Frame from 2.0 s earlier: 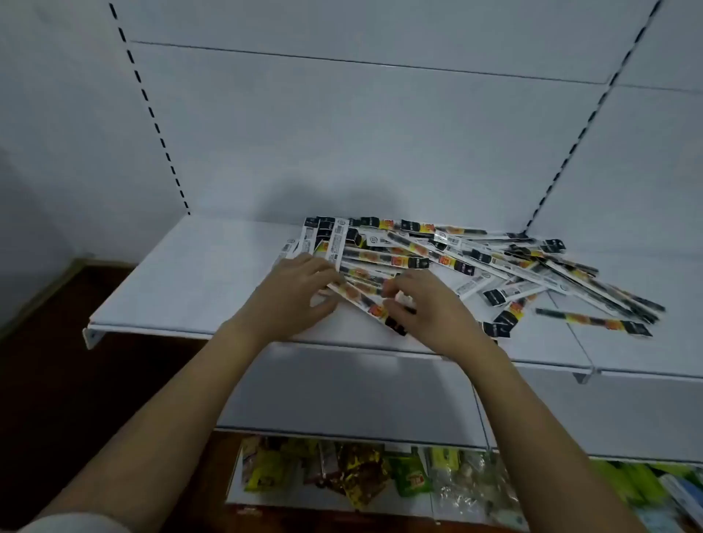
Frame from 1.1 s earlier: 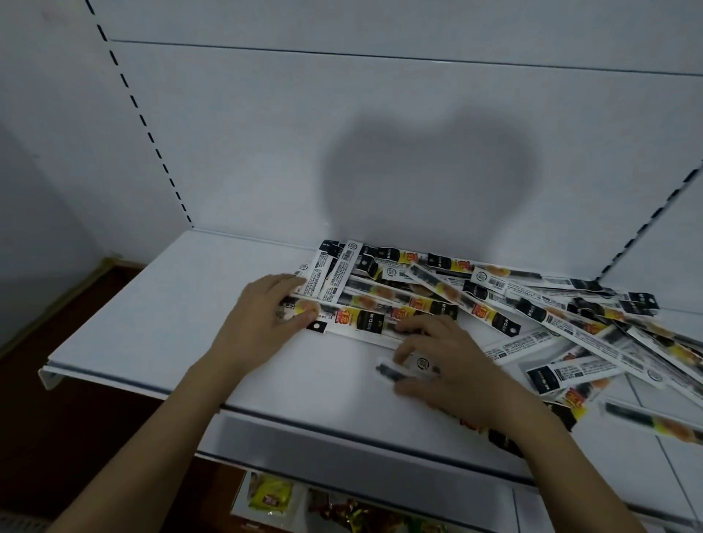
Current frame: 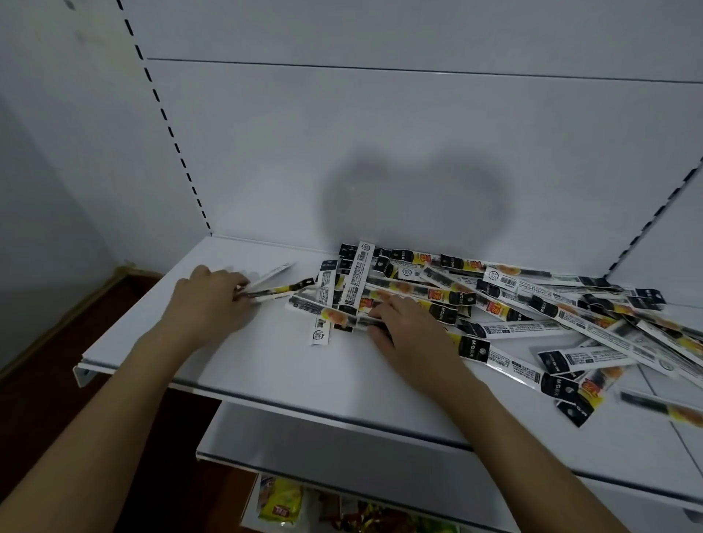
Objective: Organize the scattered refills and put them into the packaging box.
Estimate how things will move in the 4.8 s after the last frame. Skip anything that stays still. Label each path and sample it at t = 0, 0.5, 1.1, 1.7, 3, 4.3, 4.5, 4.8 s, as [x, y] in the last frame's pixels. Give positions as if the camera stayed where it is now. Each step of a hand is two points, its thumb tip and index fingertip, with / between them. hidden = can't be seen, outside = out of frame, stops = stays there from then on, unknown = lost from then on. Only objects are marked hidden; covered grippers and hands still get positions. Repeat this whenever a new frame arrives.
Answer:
pile of packaged pen refills: [494, 313] [494, 313] [494, 313] [504, 315] [486, 310] [480, 311] [479, 311] [487, 313]
left hand: [251, 297]/[248, 289] [291, 303]/[286, 285] [244, 263]/[228, 269] [386, 337]/[377, 281] [336, 300]/[338, 290] [410, 322]/[391, 281] [399, 331]/[384, 277] [407, 337]/[403, 284]
right hand: [372, 326]/[374, 318] [379, 330]/[380, 312] [394, 331]/[381, 323] [475, 286]/[467, 271] [397, 334]/[395, 308] [442, 335]/[426, 311] [445, 331]/[440, 309] [438, 340]/[435, 312]

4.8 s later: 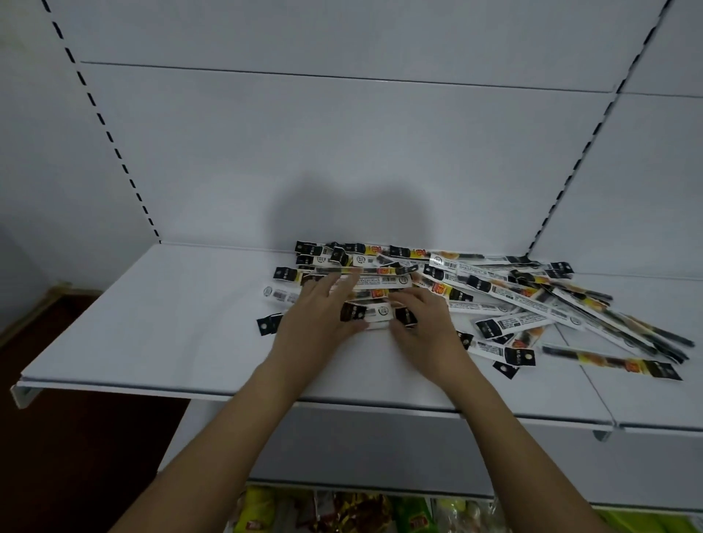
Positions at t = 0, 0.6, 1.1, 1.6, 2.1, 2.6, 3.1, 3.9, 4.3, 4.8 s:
pile of packaged pen refills: [434, 295] [460, 295] [456, 294] [448, 292] [444, 286] [436, 290] [445, 290] [429, 289] [424, 288] [423, 287]
left hand: [364, 320]/[356, 272] [488, 336]/[504, 326] [492, 320]/[501, 304] [470, 322]/[438, 280] [435, 287]/[395, 246] [405, 295]/[358, 263] [446, 299]/[447, 258] [492, 313]/[452, 286] [490, 314]/[459, 282] [494, 314]/[467, 281]
right hand: [392, 320]/[388, 296] [595, 360]/[566, 343] [605, 323]/[604, 301] [619, 299]/[611, 273] [438, 298]/[430, 265] [484, 321]/[498, 282] [527, 301]/[517, 279] [514, 318]/[505, 293] [550, 320]/[542, 298] [603, 317]/[596, 299]

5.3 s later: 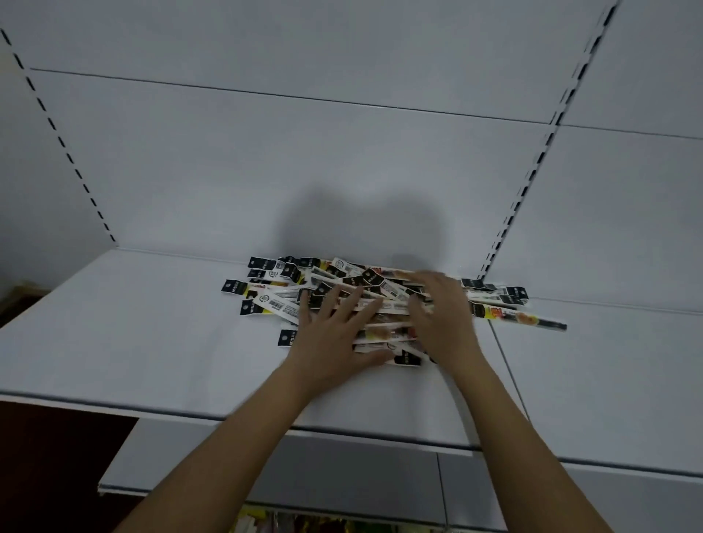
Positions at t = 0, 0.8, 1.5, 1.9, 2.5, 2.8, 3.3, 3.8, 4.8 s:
pile of packaged pen refills: [357, 306] [360, 297] [382, 305] [370, 303] [368, 306] [368, 306] [354, 310] [371, 317] [363, 311]
left hand: [391, 349]/[380, 291] [434, 350]/[418, 286] [437, 345]/[416, 293] [438, 344]/[418, 288] [434, 263]/[429, 247] [401, 232]/[405, 214] [318, 272]/[307, 280] [303, 262]/[283, 269] [395, 398]/[401, 317]
right hand: [414, 296]/[408, 278] [478, 310]/[482, 292] [529, 330]/[526, 321] [543, 285]/[544, 278] [456, 253]/[457, 246] [477, 262]/[474, 252] [374, 290]/[367, 266] [452, 298]/[448, 299] [390, 313]/[384, 285]

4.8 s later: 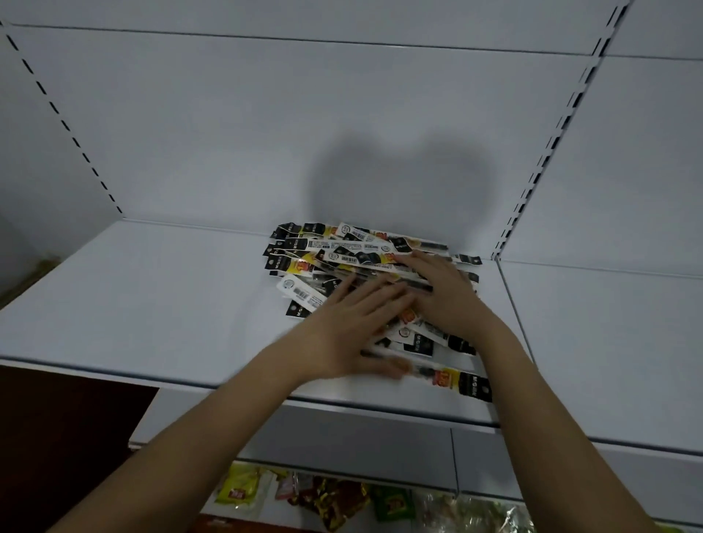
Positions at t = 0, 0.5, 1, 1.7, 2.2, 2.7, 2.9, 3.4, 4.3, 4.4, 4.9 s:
pile of packaged pen refills: [368, 280] [372, 262] [371, 276] [368, 267] stops
small bunch of packaged pen refills: hidden hidden hidden [369, 370] [348, 352] [288, 350] [251, 358] [246, 307] [239, 281] [254, 276] [346, 342]
left hand: [401, 370]/[410, 287] [380, 284]/[364, 231] [354, 256]/[298, 229] [356, 371]/[368, 337] [303, 318]/[308, 295] [287, 325]/[299, 339] [247, 315]/[256, 322] [247, 272]/[242, 273] [238, 246]/[248, 249] [265, 245]/[270, 249] [362, 335]/[376, 321]
right hand: [399, 283]/[393, 253] [399, 290]/[406, 248] [429, 248]/[419, 257] [456, 287]/[445, 280] [390, 335]/[387, 330] [304, 371]/[303, 372] [287, 345]/[289, 347] [268, 309]/[262, 307] [309, 277]/[290, 274] [363, 281]/[340, 285] [446, 316]/[437, 310]

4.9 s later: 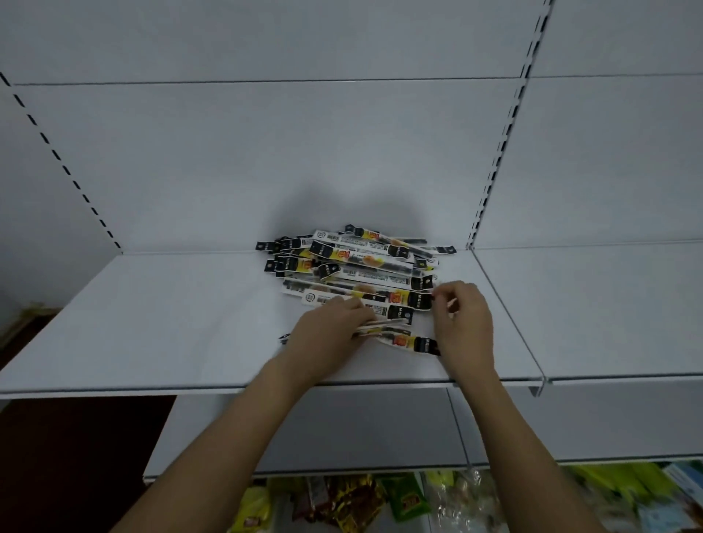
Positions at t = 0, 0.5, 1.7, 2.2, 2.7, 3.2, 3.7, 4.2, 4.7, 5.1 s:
small bunch of packaged pen refills: [357, 332] [286, 287] [433, 331] [686, 438] outside outside outside outside outside outside
left hand: [371, 323]/[380, 310] [295, 305]/[282, 304] [459, 330]/[456, 343] outside outside outside outside outside outside outside
right hand: [439, 297]/[431, 293] [361, 311]/[362, 296] [501, 393]/[492, 405] outside outside outside outside outside outside outside

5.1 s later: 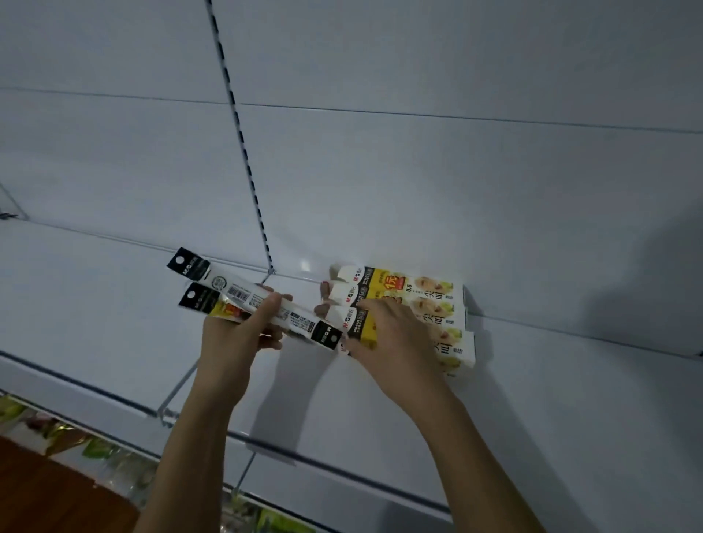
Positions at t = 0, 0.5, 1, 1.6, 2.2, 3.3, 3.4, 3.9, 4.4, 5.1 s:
small bunch of packaged pen refills: [250, 302] [207, 286] [177, 231] [286, 289] [309, 300] hidden hidden hidden hidden hidden
yellow and white refill box: [401, 335] [372, 335] [367, 346] [347, 352] [341, 354] [369, 357] [376, 357] [379, 370] [379, 370] hidden
left hand: [276, 296]/[284, 300] [234, 276]/[243, 278] [188, 181]/[201, 212] [318, 265]/[285, 203] [301, 284]/[304, 288] [315, 335]/[311, 328] [325, 337]/[319, 323] [280, 343]/[279, 321] outside outside
right hand: [344, 333]/[357, 301] [322, 321]/[339, 289] [331, 318]/[337, 271] [314, 329]/[326, 279] [314, 327]/[320, 278] [316, 372]/[335, 327] [331, 357]/[346, 326] [317, 328]/[319, 334] [38, 492]/[60, 463] outside

